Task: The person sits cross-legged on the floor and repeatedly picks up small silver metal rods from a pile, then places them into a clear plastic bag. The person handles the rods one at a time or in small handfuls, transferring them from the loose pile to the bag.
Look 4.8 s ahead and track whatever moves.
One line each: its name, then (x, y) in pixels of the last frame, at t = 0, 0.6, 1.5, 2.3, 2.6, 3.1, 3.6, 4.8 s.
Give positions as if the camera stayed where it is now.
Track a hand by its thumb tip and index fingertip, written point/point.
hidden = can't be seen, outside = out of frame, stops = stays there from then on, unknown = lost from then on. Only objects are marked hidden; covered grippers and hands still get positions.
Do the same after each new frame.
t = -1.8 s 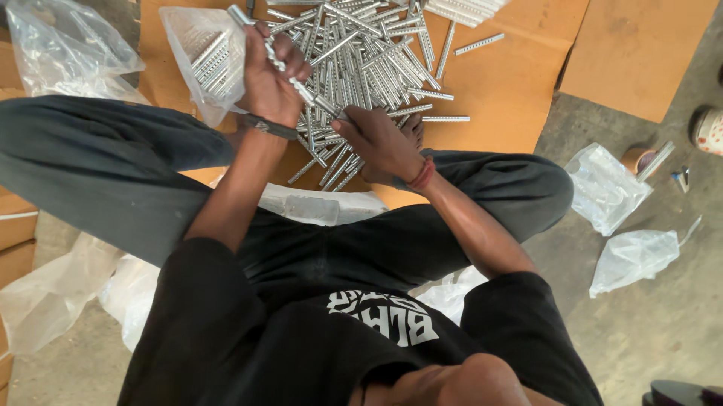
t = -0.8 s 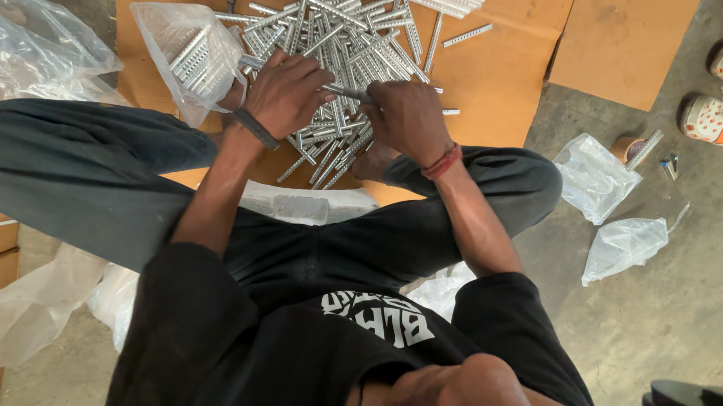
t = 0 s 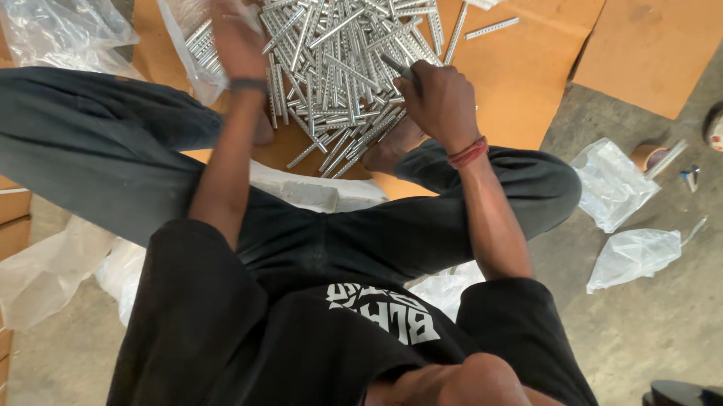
dark metal hand tool: (399, 69) (378, 66) (350, 95) (349, 92) (349, 108) (315, 167) (323, 170) (331, 168)
silver perforated metal rod: hidden hidden (263, 24) (327, 67) (324, 37) (344, 34) hidden hidden
left hand: (237, 11)/outside (236, 61)/(221, 53) (260, 12)/(277, 11) (316, 32)/(320, 45) (335, 33)/(334, 49) (352, 42)/(337, 33) (227, 58)/(225, 46) (230, 46)/(226, 43)
right hand: (397, 79)/(416, 87) (379, 80)/(396, 81) (341, 103)/(358, 110) (350, 102)/(357, 115) (357, 94)/(356, 119) (326, 177)/(336, 170) (336, 178)/(346, 176) (348, 175)/(346, 174)

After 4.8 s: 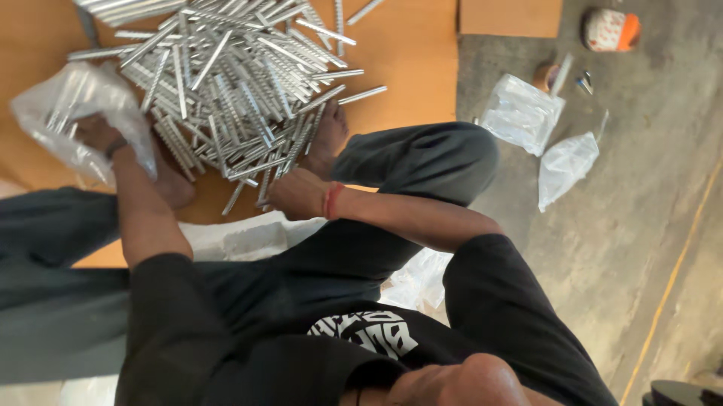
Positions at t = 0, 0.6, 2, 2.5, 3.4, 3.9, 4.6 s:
dark metal hand tool: (264, 203) (267, 192) (221, 159) (233, 152) (238, 183) (240, 181) (212, 162)
left hand: (104, 114)/(98, 111) (94, 92)/(85, 95) (93, 98)/(107, 90) (79, 107)/(108, 107) (86, 62)/(63, 49) (86, 88)/(56, 85) (57, 111)/(50, 86)
right hand: (284, 203)/(282, 203) (280, 194)/(287, 188) (228, 175)/(230, 173) (234, 162)/(249, 167) (244, 184)/(262, 195) (240, 186)/(261, 191) (222, 178)/(231, 170)

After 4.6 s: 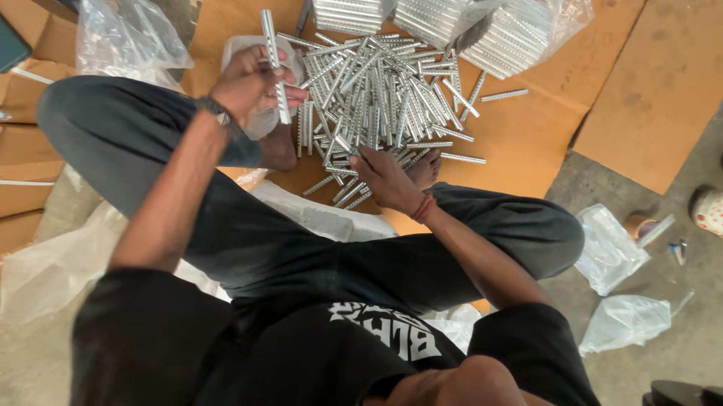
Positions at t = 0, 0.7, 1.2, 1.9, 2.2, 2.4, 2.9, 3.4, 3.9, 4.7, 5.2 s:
dark metal hand tool: (352, 152) (385, 102) (371, 149) (406, 116) (397, 112) (394, 113) (384, 128) (387, 131) (396, 116) (425, 129) (402, 125)
silver perforated metal rod: (276, 67) (332, 96) (329, 115) (367, 132) hidden hidden hidden hidden hidden hidden hidden
silver perforated metal rod: hidden hidden hidden hidden hidden hidden hidden (263, 103) (334, 108) (304, 103) hidden
left hand: (282, 74)/(286, 58) (355, 106)/(340, 98) (344, 135)/(345, 130) (343, 119)/(362, 105) (263, 67)/(253, 68) (273, 69)/(263, 58) (272, 86)/(262, 80) (267, 110)/(267, 103) (352, 111)/(343, 107) (332, 96)/(298, 114) (364, 135)/(371, 125)
right hand: (354, 166)/(360, 164) (385, 116)/(393, 127) (366, 160)/(373, 163) (410, 125)/(412, 150) (400, 124)/(398, 145) (396, 123)/(397, 142) (383, 132)/(394, 149) (384, 138)/(397, 153) (392, 127)/(401, 144) (417, 149)/(426, 136) (402, 133)/(415, 136)

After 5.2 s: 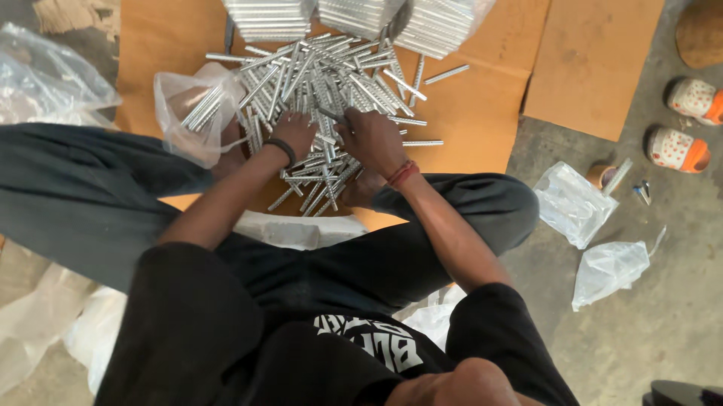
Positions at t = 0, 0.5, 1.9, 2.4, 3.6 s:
dark metal hand tool: (333, 116) hidden (310, 129) (307, 140) (329, 148)
left hand: (309, 136)/(314, 124) (210, 94)/(206, 93) (243, 80)/(257, 81) (227, 91)/(244, 91) (223, 103)/(218, 108)
right hand: (335, 125)/(349, 125) (308, 154)/(313, 138) (309, 137)/(325, 146) (300, 146)/(314, 146) (328, 135)/(325, 152)

